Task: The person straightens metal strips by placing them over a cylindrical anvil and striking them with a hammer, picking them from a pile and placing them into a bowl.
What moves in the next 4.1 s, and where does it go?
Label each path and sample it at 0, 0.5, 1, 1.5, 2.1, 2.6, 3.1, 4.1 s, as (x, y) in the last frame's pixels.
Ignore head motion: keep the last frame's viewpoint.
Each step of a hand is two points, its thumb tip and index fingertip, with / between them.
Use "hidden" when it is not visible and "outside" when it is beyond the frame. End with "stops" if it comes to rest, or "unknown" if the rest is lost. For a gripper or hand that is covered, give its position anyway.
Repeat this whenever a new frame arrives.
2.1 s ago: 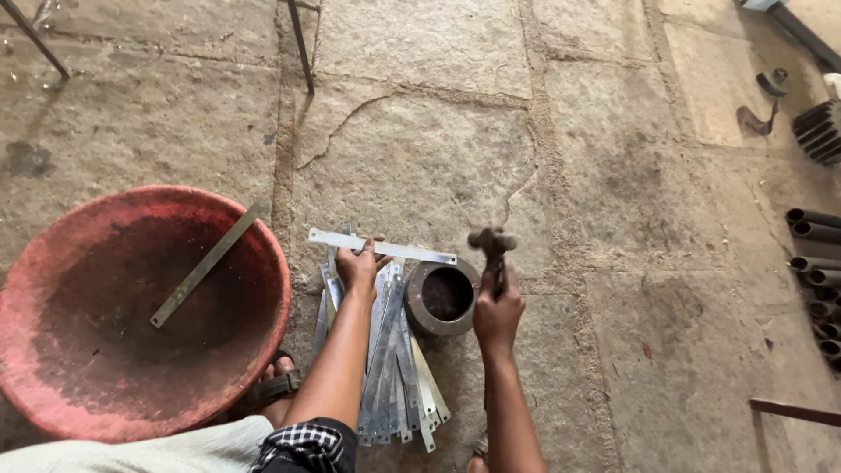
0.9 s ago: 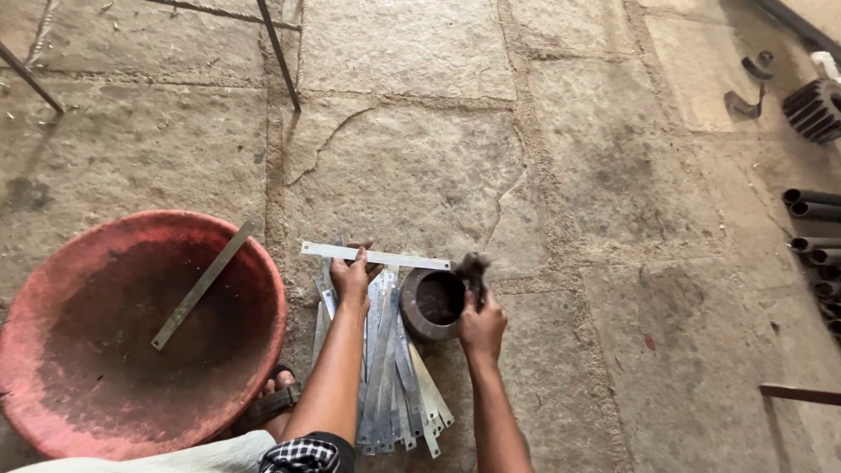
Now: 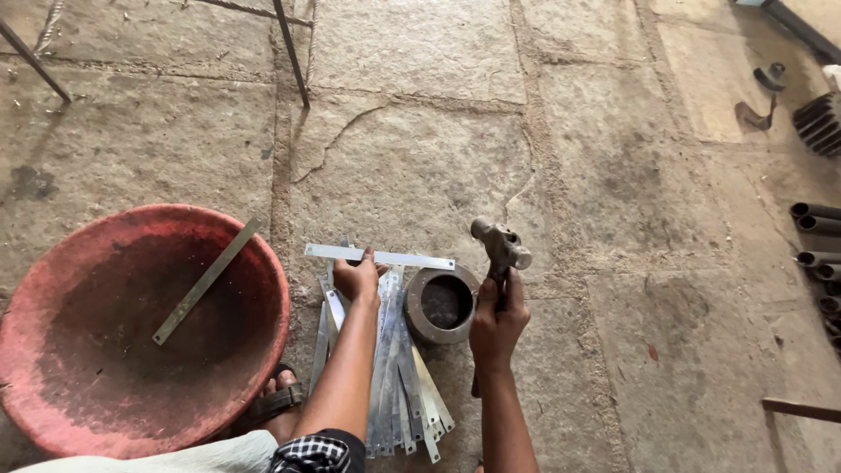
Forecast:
ball-peen hammer: (498, 273) (481, 280) (505, 302) (492, 277) (473, 285) (505, 312) (500, 334) (501, 341)
flat metal strip with end holes: (380, 258) (378, 261) (393, 202) (383, 292) (385, 296) (374, 271) hidden hidden
left hand: (369, 246)/(360, 253) (366, 251)/(355, 257) (395, 214)/(398, 213) (424, 276)/(397, 280) (418, 284)/(397, 284) (381, 277)/(382, 276) (379, 331)/(367, 326) (246, 297)/(223, 277)
right hand: (490, 279)/(496, 266) (477, 287)/(478, 275) (502, 301)/(507, 292) (489, 283)/(487, 275) (469, 290)/(472, 279) (500, 313)/(501, 311) (495, 340)/(499, 335) (494, 341)/(503, 334)

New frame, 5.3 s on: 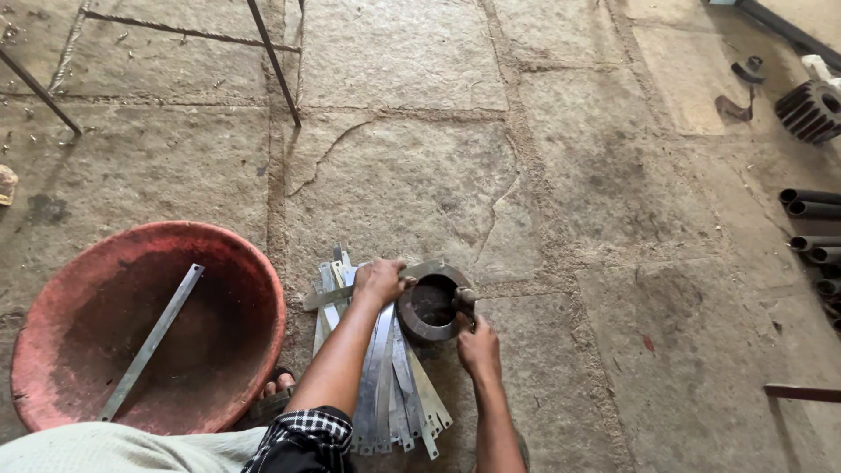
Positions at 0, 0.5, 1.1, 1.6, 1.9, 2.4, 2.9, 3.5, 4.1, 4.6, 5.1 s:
ball-peen hammer: (469, 319) (473, 294) (449, 282) (452, 283) (467, 264) (452, 275) (453, 280) (472, 267) (461, 286) (504, 282) (480, 282)
flat metal strip with end holes: (374, 284) (370, 284) (365, 289) (367, 288) (366, 286) (368, 290) (368, 290) (372, 278) (372, 278) (386, 227) (369, 265)
left hand: (415, 281)/(406, 271) (412, 275)/(389, 274) (400, 275)/(388, 275) (391, 272)/(387, 278) (401, 274)/(389, 276) (395, 280)/(390, 280) (399, 280)/(391, 277) (395, 280)/(404, 271) (398, 276)/(404, 269) (393, 224)/(390, 218) (356, 261)/(348, 265)
right hand: (459, 310)/(470, 312) (458, 288)/(469, 294) (441, 275)/(448, 272) (444, 275)/(449, 279) (458, 260)/(459, 260) (446, 272)/(449, 269) (447, 272)/(450, 272) (464, 265)/(461, 274) (451, 280)/(459, 279) (497, 277)/(495, 287) (473, 277)/(470, 287)

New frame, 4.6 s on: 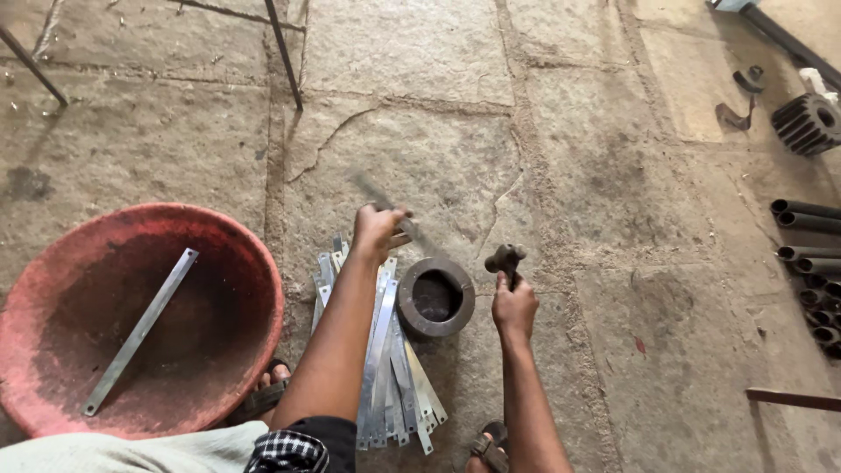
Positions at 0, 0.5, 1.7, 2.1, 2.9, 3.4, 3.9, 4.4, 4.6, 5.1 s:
ball-peen hammer: (509, 279) (485, 278) (472, 281) (492, 285) (479, 283) (461, 280) (475, 266) (469, 268) (462, 272) (462, 277)
flat metal strip with end holes: (394, 217) (372, 255) stops
left hand: (400, 214)/(396, 206) (358, 249)/(348, 252) (358, 239)/(348, 237) (353, 238)/(346, 229) (358, 232)/(338, 237) (362, 238)/(346, 238) (378, 249)/(357, 250) (379, 249)/(358, 255) (378, 250)/(358, 253) (376, 248)/(354, 247)
right hand: (502, 274)/(499, 283) (479, 273)/(474, 282) (468, 272)/(470, 275) (489, 271)/(489, 274) (474, 274)/(466, 283) (453, 275)/(458, 273) (468, 263)/(463, 263) (462, 265)/(460, 267) (455, 264)/(458, 260) (455, 274)/(464, 273)

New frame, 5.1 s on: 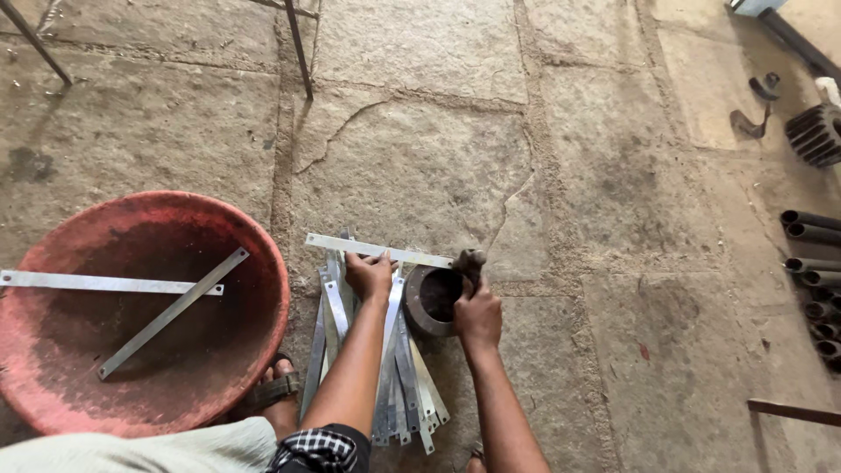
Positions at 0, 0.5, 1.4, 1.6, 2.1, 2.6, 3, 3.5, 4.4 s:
ball-peen hammer: (473, 282) (509, 321) (501, 330) (499, 328) (500, 337) (508, 335) (508, 306) (500, 286) (494, 291)
flat metal strip with end holes: (380, 251) (370, 266) hidden hidden hidden hidden hidden hidden hidden
flat metal strip with end holes: (172, 314) (172, 314) (191, 335) (216, 346) (353, 269) (419, 274) (417, 270) (415, 267) (409, 267)
left hand: (388, 249)/(365, 248) (373, 267)/(364, 268) (242, 300)/(228, 300) (241, 304)/(227, 309) (375, 239)/(368, 224) (436, 271)/(426, 260) stops
right hand: (466, 279)/(476, 278) (502, 315)/(509, 317) (494, 327)/(498, 331) (493, 324)/(499, 326) (496, 333)/(499, 335) (501, 329)/(504, 329) (501, 297)/(511, 293) (495, 283)/(500, 275) (494, 291)/(498, 278)

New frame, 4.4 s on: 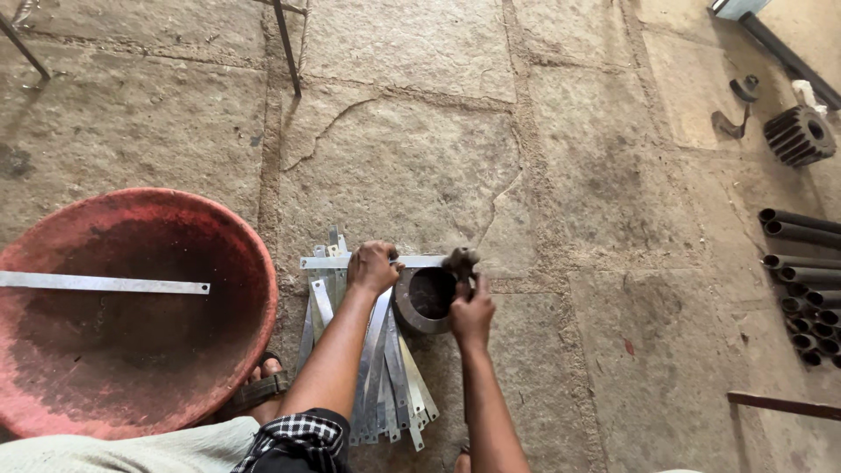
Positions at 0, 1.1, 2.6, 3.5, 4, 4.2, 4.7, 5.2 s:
ball-peen hammer: (464, 286) (472, 276) (464, 286) (467, 270) (466, 273) (462, 283) (467, 274) (461, 278)
left hand: (404, 264)/(395, 256) (401, 264)/(393, 255) (355, 242)/(339, 242) (373, 242)/(353, 244) stops
right hand: (463, 286)/(467, 273) (471, 279)/(469, 273) (460, 286)/(467, 275) (464, 266)/(467, 254) (464, 274)/(468, 264) (463, 282)/(473, 264) (463, 282)/(468, 270) (458, 277)/(466, 266)

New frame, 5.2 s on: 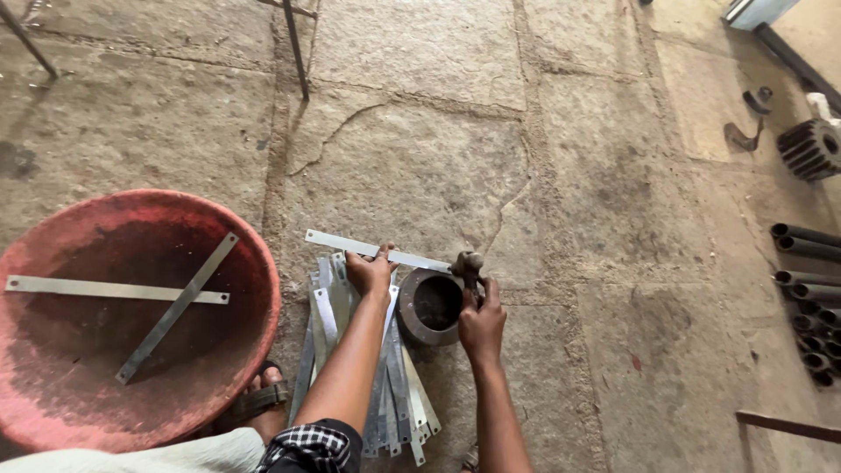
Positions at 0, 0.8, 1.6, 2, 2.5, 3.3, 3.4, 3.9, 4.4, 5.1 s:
ball-peen hammer: (472, 289) (450, 294) (492, 337) (495, 345) (500, 347) (497, 343) (499, 339) (488, 305) (509, 292) (498, 290)
flat metal strip with end holes: (380, 252) (382, 256) (369, 333) hidden hidden hidden hidden hidden hidden hidden
flat metal strip with end holes: (177, 307) (177, 307) (177, 307) (199, 317) (221, 320) (406, 268) (405, 269) (402, 268) stops
left hand: (386, 245)/(368, 245) (392, 248)/(377, 252) (385, 318)/(361, 301) (262, 254)/(248, 254) (215, 303)/(214, 305) (406, 269)/(408, 258) (405, 269)/(407, 259) (402, 270)/(407, 263) (405, 266)/(401, 267) (407, 269)/(399, 266)
right hand: (469, 288)/(477, 276) (448, 296)/(460, 274) (488, 338)/(500, 326) (494, 345)/(508, 332) (497, 347)/(513, 335) (492, 340)/(505, 331) (495, 333)/(511, 323) (485, 298)/(498, 282) (507, 291)/(511, 279) (495, 288)/(490, 281)

